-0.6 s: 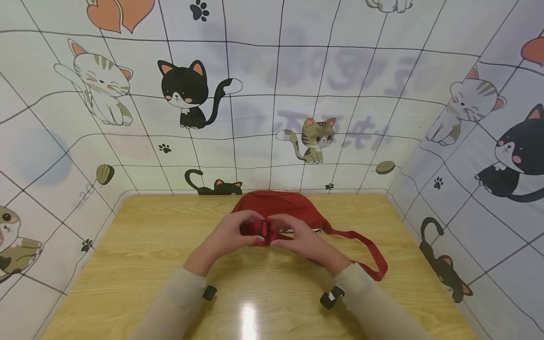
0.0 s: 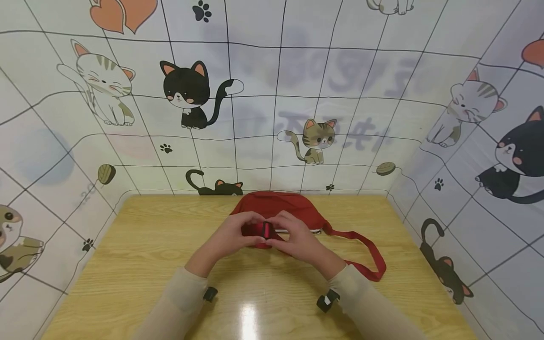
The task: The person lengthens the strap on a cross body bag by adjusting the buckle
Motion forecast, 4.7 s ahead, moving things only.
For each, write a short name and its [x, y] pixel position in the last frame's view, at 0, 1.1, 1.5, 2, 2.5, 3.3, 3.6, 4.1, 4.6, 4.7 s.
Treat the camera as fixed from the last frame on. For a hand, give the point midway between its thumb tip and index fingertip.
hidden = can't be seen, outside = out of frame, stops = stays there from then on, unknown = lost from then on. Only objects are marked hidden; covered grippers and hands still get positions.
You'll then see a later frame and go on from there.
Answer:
left hand: [269, 233] [261, 233] [261, 232] [262, 233] [256, 235] [252, 236] [257, 236] stops

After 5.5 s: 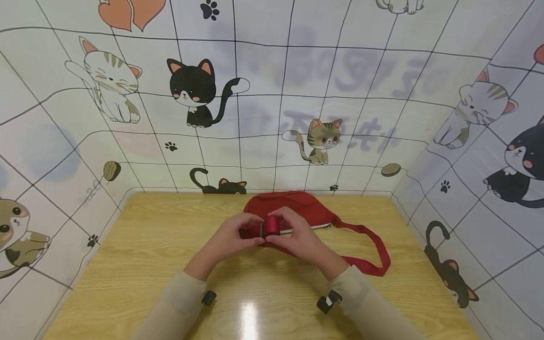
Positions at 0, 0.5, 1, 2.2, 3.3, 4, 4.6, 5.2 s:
left hand: [266, 233] [264, 233] [264, 235] [262, 234] [259, 233] stops
right hand: [269, 229] [274, 222] [268, 229] [289, 242] [298, 240] [278, 247] [302, 244] [272, 235]

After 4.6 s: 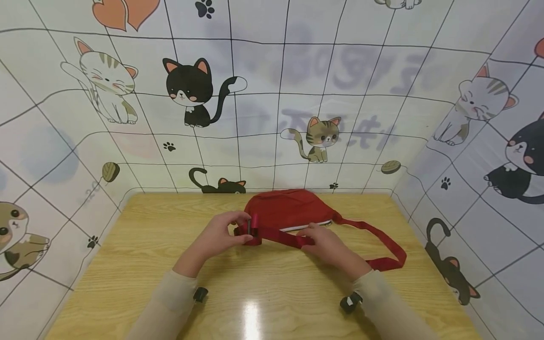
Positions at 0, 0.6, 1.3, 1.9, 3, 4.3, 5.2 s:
left hand: [254, 231] [257, 231] [257, 230] [257, 230] [257, 232] [247, 240] [235, 229]
right hand: [302, 243] [271, 234] [279, 233] [266, 230] [265, 230] [258, 232] [275, 230]

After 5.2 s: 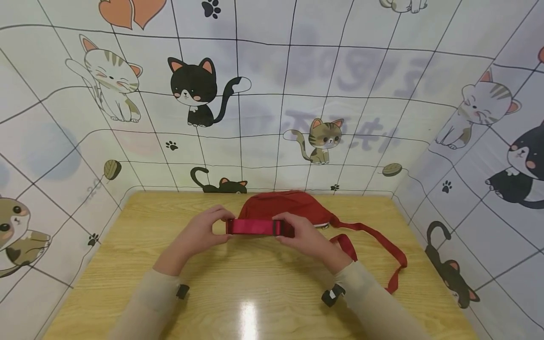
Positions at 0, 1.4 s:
left hand: [237, 229] [228, 242]
right hand: [277, 230] [269, 250]

